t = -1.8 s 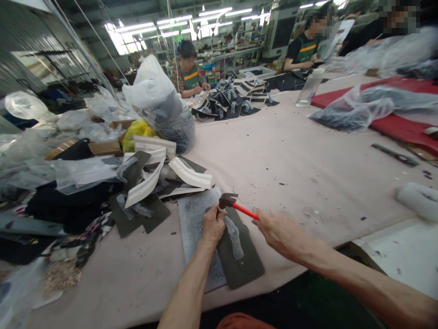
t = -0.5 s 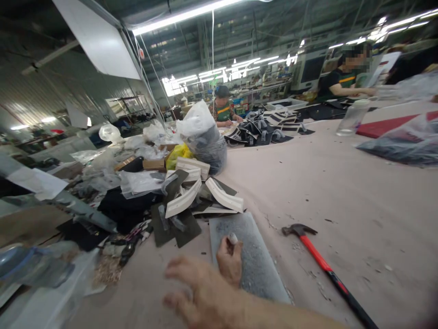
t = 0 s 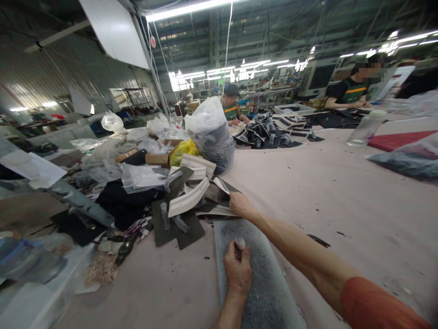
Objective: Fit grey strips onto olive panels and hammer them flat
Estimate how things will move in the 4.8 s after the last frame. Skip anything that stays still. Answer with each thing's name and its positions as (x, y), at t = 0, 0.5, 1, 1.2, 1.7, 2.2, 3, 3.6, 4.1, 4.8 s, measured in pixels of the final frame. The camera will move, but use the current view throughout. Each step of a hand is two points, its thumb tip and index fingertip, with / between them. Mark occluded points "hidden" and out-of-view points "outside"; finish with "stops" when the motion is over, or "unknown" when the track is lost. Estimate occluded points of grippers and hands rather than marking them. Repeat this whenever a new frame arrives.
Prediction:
claw hammer with red and black handle: (318, 240) (318, 240) (318, 240) (318, 240) (318, 240) (358, 296) (433, 217) (377, 301) stops
small white-topped punch tool: (240, 245) (233, 244) (257, 238) (260, 239) (262, 238) (268, 244) (267, 244) (267, 244) (241, 222) (261, 238)
olive panel with grey strip: (227, 189) (246, 228) (279, 295) (280, 297) (282, 296) (286, 300) (286, 300) (286, 300) (275, 301) (288, 296)
left hand: (248, 246)/(245, 244) (239, 243)/(236, 243) (265, 242)/(260, 239) (266, 240)/(263, 238) (268, 243)/(267, 240) (272, 250)/(273, 244) (269, 250)/(271, 248) (270, 251)/(271, 247) (250, 224)/(243, 223) (269, 242)/(264, 239)

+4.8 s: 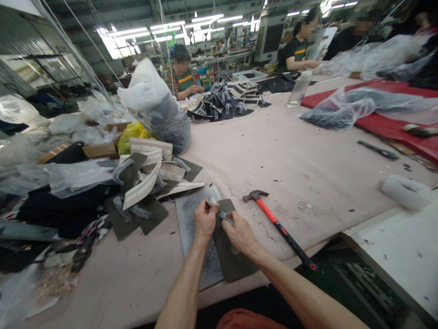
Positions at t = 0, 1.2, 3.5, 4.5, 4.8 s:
claw hammer with red and black handle: (277, 224) (266, 203) (269, 223) stops
small white-topped punch tool: (213, 203) (219, 204) hidden (195, 211) (210, 198)
olive panel with grey strip: (182, 188) (182, 188) (182, 188) (229, 239) (231, 240)
left hand: (218, 205)/(216, 203) (223, 207)/(224, 204) (195, 221)/(195, 218) (199, 211)/(198, 210) (215, 199)/(214, 199)
right hand: (226, 220)/(226, 217) (262, 204)/(263, 215) (159, 214)/(155, 204) (240, 237)/(240, 220) (232, 223)/(228, 208)

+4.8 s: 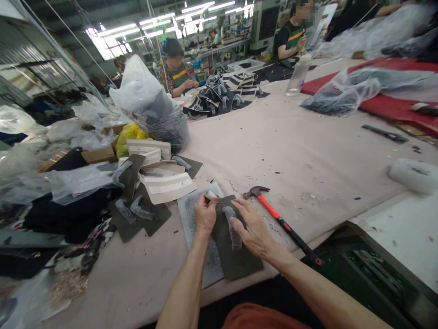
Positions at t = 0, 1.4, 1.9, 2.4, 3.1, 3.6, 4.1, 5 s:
claw hammer with red and black handle: (281, 220) (272, 210) (270, 185) (313, 144) (277, 218) stops
small white-topped punch tool: (211, 196) (221, 202) (223, 202) (224, 202) (222, 203) (176, 184) (210, 201) (214, 203)
olive panel with grey strip: (235, 237) (236, 238) (236, 238) (236, 238) (237, 240) (234, 224) (235, 229) (235, 236)
left hand: (216, 197)/(215, 196) (223, 204)/(226, 202) (224, 206)/(227, 204) (224, 207)/(227, 203) (225, 206)/(225, 204) (186, 187)/(181, 185) (214, 203)/(214, 201) (218, 206)/(219, 203)
right hand: (234, 219)/(230, 205) (263, 212)/(266, 203) (267, 192)/(269, 201) (271, 180)/(266, 188) (241, 237)/(228, 232) (235, 211)/(230, 206) unknown

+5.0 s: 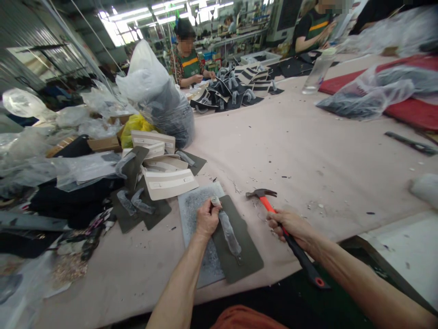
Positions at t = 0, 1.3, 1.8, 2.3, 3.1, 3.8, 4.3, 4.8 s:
small white-topped punch tool: (215, 202) (217, 203) (191, 210) (180, 222) (163, 243) (186, 225) (172, 223) (198, 203)
speckled grey work board: (195, 230) (195, 230) (195, 230) (195, 230) (199, 246) (196, 249) stops
olive panel with grey strip: (234, 239) (234, 239) (232, 222) hidden hidden hidden hidden hidden
olive panel with grey strip: (171, 183) (171, 183) (171, 183) (171, 183) (171, 183) (169, 181) (218, 227) (217, 240)
left hand: (218, 206)/(220, 202) (220, 208)/(221, 205) (197, 210)/(197, 211) (190, 228)/(192, 222) (167, 243)/(169, 240) (191, 226)/(193, 220) (176, 221)/(178, 218) (203, 206)/(204, 204)
right hand: (266, 212)/(269, 216) (250, 219)/(241, 204) (233, 198)/(228, 195) (171, 255)/(160, 232) (214, 251)/(216, 226) (152, 201)/(156, 198) (223, 249)/(230, 255) (214, 242)/(212, 224)

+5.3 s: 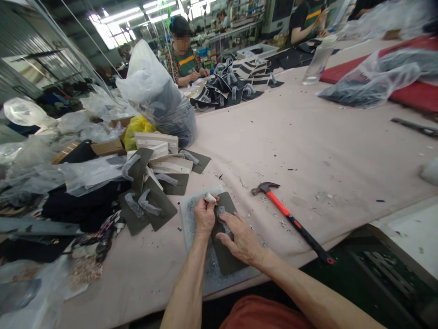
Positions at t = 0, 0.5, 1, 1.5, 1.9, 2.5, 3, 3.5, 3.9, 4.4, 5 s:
claw hammer with red and black handle: (291, 217) (291, 217) (284, 211) (260, 184) (291, 130) (263, 200) (279, 217) (279, 217) (279, 217) (277, 210) (261, 196)
small white-topped punch tool: (210, 198) (211, 198) (214, 198) (216, 200) (215, 199) (215, 200) (195, 196) (206, 199) (209, 202) (211, 202) (216, 204)
olive panel with grey strip: (229, 233) (231, 233) (231, 234) (231, 234) (231, 234) (231, 234) (232, 253) (235, 238) stops
left hand: (214, 199)/(215, 197) (215, 199)/(217, 197) (218, 201)/(219, 198) (218, 204)/(220, 200) (218, 204)/(220, 200) (219, 205)/(216, 192) (197, 191)/(194, 194) (213, 200)/(209, 197) (214, 203)/(211, 199) (215, 204)/(211, 200) (220, 207)/(220, 202)
right hand: (220, 235)/(217, 218) (224, 234)/(221, 215) (280, 214)/(283, 207) (256, 197)/(262, 206) (262, 171)/(260, 179) (267, 212)/(261, 200) (231, 225)/(228, 221) (228, 224)/(228, 206) (219, 226)/(224, 221) (271, 212)/(276, 207) (257, 206)/(263, 214)

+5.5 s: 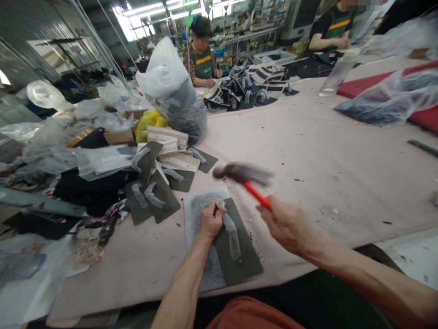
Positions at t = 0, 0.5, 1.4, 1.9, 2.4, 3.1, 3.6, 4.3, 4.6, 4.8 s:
claw hammer with red and black handle: (259, 196) (264, 210) (273, 220) (273, 220) (273, 220) (273, 220) (273, 220) (273, 220) (276, 224) (275, 205)
small white-topped punch tool: (220, 205) (221, 205) (188, 222) (184, 223) (181, 224) (213, 202) (222, 201) (224, 200) (227, 202) (228, 204)
olive panel with grey strip: (159, 197) (159, 197) (159, 197) (159, 203) (185, 216) (234, 239) (234, 239) (237, 242) stops
left hand: (222, 209)/(225, 205) (224, 210)/(223, 206) (195, 220)/(191, 220) unknown
right hand: (261, 205)/(267, 214) (260, 220)/(260, 209) (120, 279)/(125, 251) (138, 213)/(150, 201) unknown

